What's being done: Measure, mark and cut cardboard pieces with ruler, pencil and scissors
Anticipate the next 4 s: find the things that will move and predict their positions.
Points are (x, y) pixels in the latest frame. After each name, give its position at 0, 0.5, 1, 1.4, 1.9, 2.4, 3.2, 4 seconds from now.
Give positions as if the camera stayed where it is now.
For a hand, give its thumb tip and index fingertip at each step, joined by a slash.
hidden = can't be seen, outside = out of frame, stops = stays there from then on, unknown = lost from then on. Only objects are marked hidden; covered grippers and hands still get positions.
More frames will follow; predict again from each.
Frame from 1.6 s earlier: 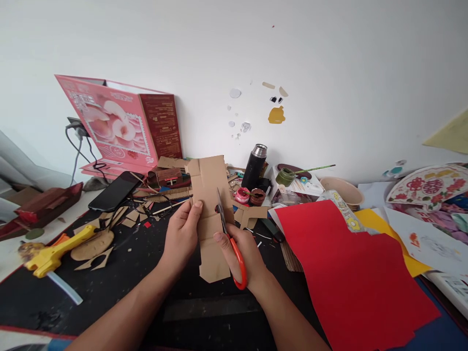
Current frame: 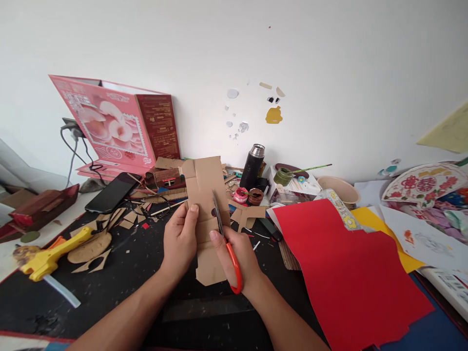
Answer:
brown cardboard piece: (208, 218) (201, 224) (203, 228) stops
left hand: (198, 203)/(202, 211) (195, 193)/(195, 203) (196, 195)/(198, 203) (197, 197)/(199, 204) (193, 198)/(192, 211) (195, 200)/(196, 210) (194, 201)/(187, 221) (191, 202)/(189, 219)
right hand: (209, 233)/(218, 249) (200, 245)/(211, 252) (196, 253)/(204, 249) (201, 243)/(211, 252) (201, 241)/(211, 253) (202, 242)/(217, 253) stops

